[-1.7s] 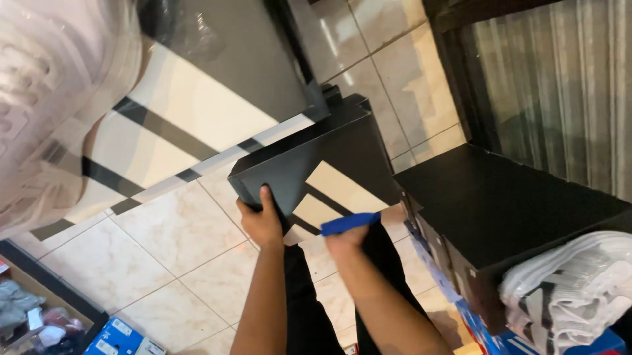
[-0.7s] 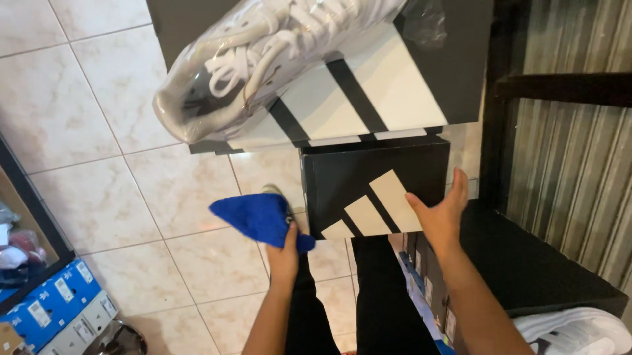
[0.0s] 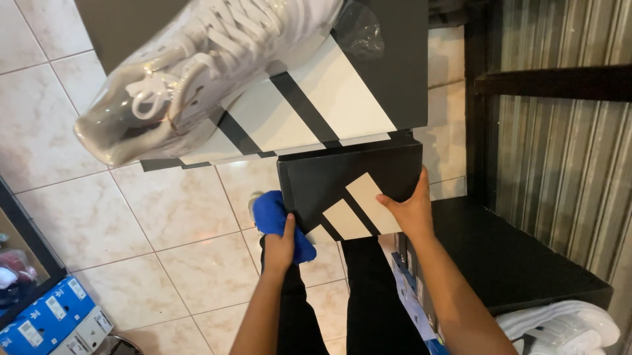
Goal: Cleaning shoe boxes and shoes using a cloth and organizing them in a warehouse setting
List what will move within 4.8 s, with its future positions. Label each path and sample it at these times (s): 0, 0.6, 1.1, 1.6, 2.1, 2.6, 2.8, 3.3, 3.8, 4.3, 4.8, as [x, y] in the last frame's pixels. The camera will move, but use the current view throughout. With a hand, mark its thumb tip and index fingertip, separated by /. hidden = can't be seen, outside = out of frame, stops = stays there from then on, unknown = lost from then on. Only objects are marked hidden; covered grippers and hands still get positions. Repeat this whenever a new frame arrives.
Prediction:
blue cleaning cloth: [276, 221] [298, 238] [342, 227] [399, 169] [393, 134] [395, 137] [320, 142] [341, 145] [386, 139] [392, 143] [343, 324]
black Adidas shoe box: [352, 192] [371, 181] [371, 181] [361, 176] [356, 169] [364, 171] [359, 168] [355, 169] [360, 167] [358, 166] [353, 199]
left hand: [294, 214]/[287, 226] [328, 260]/[314, 235] [364, 283]/[345, 250] [224, 173]/[232, 141] [241, 150]/[247, 125] [229, 151]/[231, 126] [229, 149]/[230, 126] [217, 154]/[232, 129] [224, 156]/[240, 131] [202, 161]/[227, 135] [200, 185]/[259, 183]
right hand: [377, 197]/[420, 166] [369, 261]/[372, 222] [356, 214]/[360, 195] [375, 195]/[413, 181] [280, 144]/[332, 124] [365, 108]/[440, 112] [307, 127]/[354, 116] [309, 159]/[356, 121] [381, 121]/[413, 105] [379, 147]/[426, 115] [404, 330]/[380, 302]

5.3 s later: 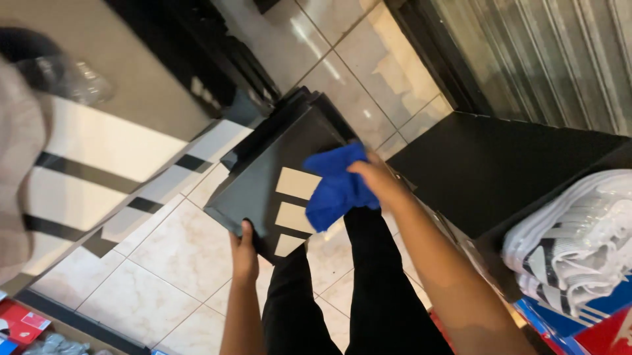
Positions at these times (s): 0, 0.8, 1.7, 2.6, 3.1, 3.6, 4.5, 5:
blue cleaning cloth: [338, 185] [558, 161] [470, 155] [454, 163] [457, 155] [296, 150] [277, 141] [264, 160]
black Adidas shoe box: [288, 182] [495, 145] [436, 149] [437, 146] [443, 126] stops
black Adidas shoe box: hidden [343, 213] [343, 213] [343, 213] [343, 213] [287, 174] [269, 195] [275, 201]
left hand: [244, 224]/[244, 215] [430, 187]/[422, 180] [401, 187]/[394, 187] [403, 190]/[395, 191] [418, 235]/[418, 226] [266, 190]/[246, 187] [242, 193]/[224, 179] [242, 194]/[229, 178]
right hand: [358, 166]/[352, 147] [593, 140]/[587, 132] [486, 140]/[483, 129] [467, 149]/[474, 139] [462, 158]/[474, 144] [312, 176]/[299, 151] [266, 143]/[265, 131] [239, 151]/[252, 145]

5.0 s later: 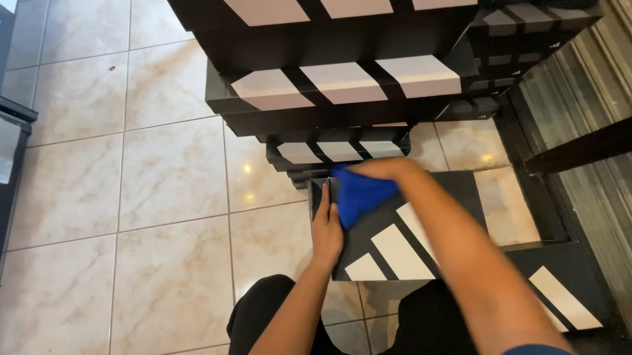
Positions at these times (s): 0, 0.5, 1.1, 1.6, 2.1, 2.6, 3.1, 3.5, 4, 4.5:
blue cleaning cloth: [359, 193] [344, 187] [379, 246] [376, 244] [384, 240] [447, 203] [417, 253] [435, 248] [389, 295] [365, 196]
right hand: [353, 168]/[354, 175] [333, 169]/[335, 173] [368, 255]/[360, 225] [362, 246]/[357, 216] [365, 241]/[380, 205] [456, 179]/[457, 180] [448, 249]/[426, 254] [461, 233]/[449, 237] [402, 275]/[402, 262] [330, 180]/[350, 175]

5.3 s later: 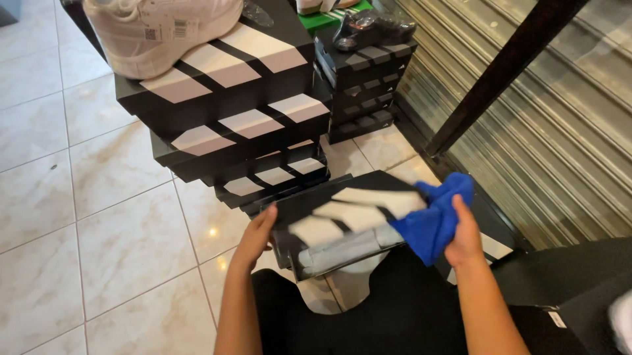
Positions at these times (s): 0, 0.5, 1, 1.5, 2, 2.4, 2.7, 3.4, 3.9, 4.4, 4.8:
blue cleaning cloth: [433, 219] [339, 161] [317, 168] [289, 180] [313, 172] [339, 253] [479, 201] [405, 202] [524, 191] [513, 235] [509, 242]
black Adidas shoe box: [351, 225] [345, 199] [342, 200] [338, 193] [341, 197] [340, 193] [364, 222] [369, 216] [480, 209] [503, 253] [503, 255]
left hand: [276, 208]/[274, 206] [266, 179]/[263, 166] [271, 177]/[271, 176] [267, 176]/[266, 172] [273, 175]/[275, 175] [276, 182]/[280, 183] [302, 235]/[312, 234] [342, 221]/[318, 231] [441, 221]/[429, 220] [471, 273]/[445, 263] [470, 272]/[444, 261]
right hand: [453, 193]/[437, 194] [306, 181]/[335, 163] [292, 178]/[324, 151] [300, 194]/[292, 162] [326, 185]/[314, 157] [357, 240]/[342, 216] [473, 201]/[453, 202] [413, 176]/[420, 181] [539, 166]/[542, 182] [525, 221]/[535, 235] [518, 227]/[534, 239]

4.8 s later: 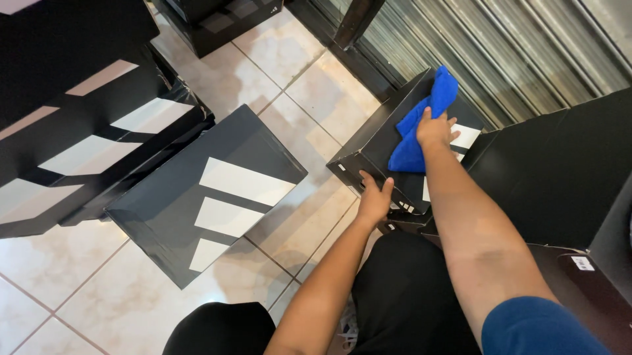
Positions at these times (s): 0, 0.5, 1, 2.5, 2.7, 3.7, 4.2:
blue cleaning cloth: [421, 126] [404, 127] [205, 199] [207, 145] [154, 188] [211, 170] [225, 154]
black Adidas shoe box: [417, 148] [433, 148] [410, 137] stops
black Adidas shoe box: [207, 195] [207, 195] [193, 206] [195, 208] [198, 208] [203, 209] [206, 205]
left hand: [389, 179]/[362, 174] [369, 184]/[357, 186] [159, 235]/[146, 234] [153, 248]/[148, 243] [154, 245]/[152, 239] [152, 246]/[155, 237] [151, 245]/[149, 240]
right hand: [426, 107]/[445, 112] [411, 106]/[421, 112] [207, 236]/[183, 209] [190, 151]/[216, 136] [144, 196]/[165, 187] [230, 195]/[206, 177] [233, 185]/[220, 161]

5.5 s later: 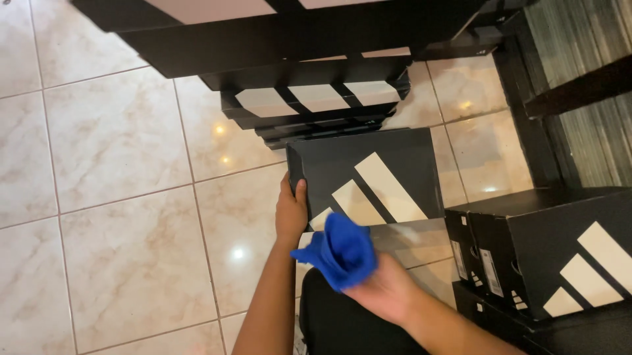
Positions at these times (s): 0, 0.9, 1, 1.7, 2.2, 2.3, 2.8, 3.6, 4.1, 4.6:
blue cleaning cloth: [338, 252] [280, 167] [300, 167] [290, 257] [262, 183] [300, 193] [406, 155] [327, 145] [335, 144] [329, 148]
black Adidas shoe box: [365, 179] [369, 182] [367, 185] [359, 185] [348, 177] [348, 177] [344, 183] [358, 159] stops
left hand: [302, 180]/[290, 171] [330, 174]/[305, 154] [301, 158]/[283, 146] [298, 217]/[288, 232] [235, 182]/[249, 163] [262, 182]/[291, 162] [269, 154]/[276, 121] [261, 106]/[277, 95] [266, 98]/[279, 92] [261, 102]/[281, 93]
right hand: [362, 241]/[348, 243] [406, 178]/[423, 152] [404, 180]/[421, 154] [404, 181]/[416, 155] [386, 211]/[421, 165] [316, 234]/[356, 173] [405, 144]/[408, 138] [299, 152]/[306, 129] [322, 151]/[325, 133] [311, 154]/[312, 137]

